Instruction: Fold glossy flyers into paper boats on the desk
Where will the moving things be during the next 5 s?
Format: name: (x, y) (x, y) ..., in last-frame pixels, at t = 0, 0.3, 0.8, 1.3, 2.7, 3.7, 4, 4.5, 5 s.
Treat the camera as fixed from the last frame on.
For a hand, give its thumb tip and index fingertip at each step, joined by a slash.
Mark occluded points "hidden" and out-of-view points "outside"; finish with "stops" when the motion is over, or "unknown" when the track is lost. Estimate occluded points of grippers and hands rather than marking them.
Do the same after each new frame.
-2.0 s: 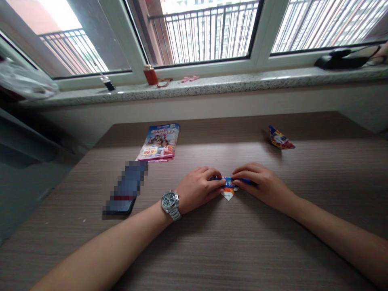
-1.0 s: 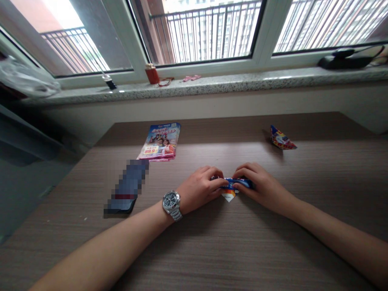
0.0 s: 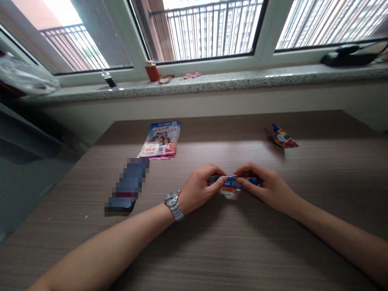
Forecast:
partly folded glossy flyer: (231, 184) (230, 185) (231, 187) (230, 183) (226, 193) (228, 190) (231, 182) (230, 188) (232, 182)
right hand: (239, 180)/(236, 177) (235, 182)/(234, 185) (236, 185)/(234, 190) (239, 178)/(236, 180) (237, 182)/(231, 190) (238, 180)/(237, 185) (242, 175)/(241, 179) (237, 182)/(235, 186) (241, 177)/(238, 180)

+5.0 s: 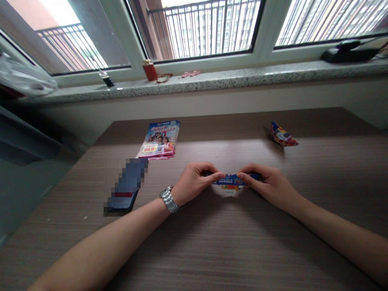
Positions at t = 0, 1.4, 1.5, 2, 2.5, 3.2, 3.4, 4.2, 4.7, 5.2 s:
partly folded glossy flyer: (231, 181) (235, 178) (235, 178) (234, 173) (237, 175) stops
left hand: (225, 175)/(220, 180) (226, 186)/(231, 171) (229, 193)/(233, 174) (239, 207)/(235, 177) (237, 206)/(238, 186) (225, 186)/(231, 169) (224, 185)/(230, 169) (223, 184)/(232, 173) stops
right hand: (240, 176)/(238, 179) (241, 172)/(239, 172) (241, 172)/(239, 172) (238, 174)/(233, 169) (238, 175)/(231, 169) (239, 178)/(229, 171) (238, 178)/(230, 172) (232, 183)/(230, 180) (237, 195)/(237, 190) (240, 180)/(240, 180)

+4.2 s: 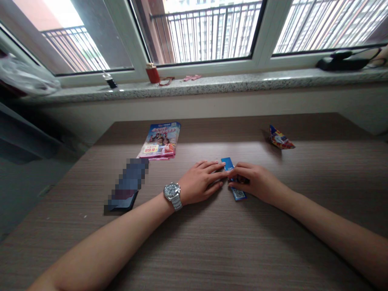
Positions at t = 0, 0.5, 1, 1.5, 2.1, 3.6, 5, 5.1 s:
partly folded glossy flyer: (235, 179) (234, 178) (235, 179) (237, 179) (237, 180) (230, 174) (226, 176) (226, 176)
left hand: (222, 185)/(231, 174) (222, 185)/(231, 174) (220, 185)/(231, 174) (228, 206)/(239, 196) (228, 212)/(239, 199) (231, 205)/(240, 188) (221, 184)/(224, 178) (222, 186)/(224, 178)
right hand: (231, 183)/(229, 181) (236, 196)/(235, 191) (238, 181)/(238, 181) (237, 177)/(237, 177) (228, 175)/(230, 176) (239, 174)/(233, 171) (237, 185)/(228, 177) (237, 185)/(229, 178)

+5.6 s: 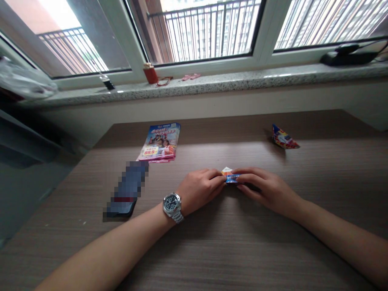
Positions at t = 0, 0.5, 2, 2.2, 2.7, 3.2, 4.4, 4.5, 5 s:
partly folded glossy flyer: (230, 175) (230, 172) (233, 171) (231, 176) (230, 178) (232, 187) (233, 182) stops
left hand: (225, 185)/(227, 181) (221, 179)/(223, 177) (226, 180)/(229, 176) (223, 177)/(223, 177) (223, 179)/(225, 179) (221, 188)/(228, 188) (223, 190)/(228, 185) (223, 191)/(227, 186) (226, 191)/(225, 186)
right hand: (242, 188)/(233, 182) (242, 187)/(231, 182) (237, 187)/(230, 181) (238, 187)/(234, 182) (238, 187)/(233, 181) (240, 194)/(237, 188) (242, 191)/(235, 185) (243, 191)/(235, 187) (242, 192)/(236, 191)

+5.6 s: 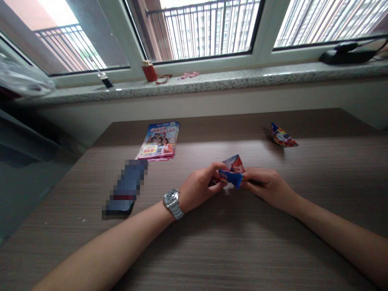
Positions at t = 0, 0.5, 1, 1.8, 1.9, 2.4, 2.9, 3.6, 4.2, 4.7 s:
partly folded glossy flyer: (232, 172) (229, 173) (229, 175) (226, 181) (227, 183) (227, 182) (232, 185) (235, 188) (235, 189) (238, 190)
left hand: (223, 186)/(226, 170) (226, 184)/(223, 171) (223, 180)/(221, 171) (226, 183)/(222, 173) (226, 184)/(222, 175) (224, 181)/(221, 175) (227, 179)/(223, 176) (224, 182)/(227, 179) (224, 183)/(225, 183) (223, 183)/(225, 184)
right hand: (241, 184)/(238, 186) (240, 181)/(237, 181) (236, 179)/(231, 173) (234, 185)/(228, 171) (233, 186)/(228, 172) (233, 187)/(226, 173) (234, 184)/(228, 175) (238, 185)/(229, 179) (238, 187)/(228, 181) (246, 186)/(228, 185)

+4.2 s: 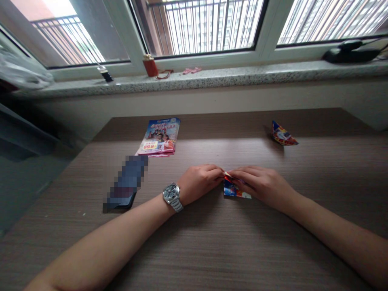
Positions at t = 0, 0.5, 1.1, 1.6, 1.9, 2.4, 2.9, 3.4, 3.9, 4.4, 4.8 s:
partly folded glossy flyer: (235, 186) (237, 186) (235, 186) (234, 187) (235, 187) (237, 183) (238, 182) (234, 180) (236, 175) stops
left hand: (224, 180)/(225, 179) (223, 180)/(225, 180) (221, 180)/(224, 180) (222, 179)/(225, 179) (221, 179)/(224, 179) (224, 183)/(228, 179) (226, 191)/(236, 182) (227, 189)/(233, 178) (227, 184)/(231, 172) (224, 177)/(228, 165) (224, 179)/(230, 164)
right hand: (237, 183)/(228, 178) (245, 183)/(228, 181) (239, 191)/(228, 182) (239, 192)/(227, 184) (239, 186)/(228, 182) (238, 181)/(235, 176) (242, 175)/(234, 172) (238, 185)/(228, 173) (241, 181)/(230, 174) (239, 180)/(235, 163) (241, 174)/(235, 165)

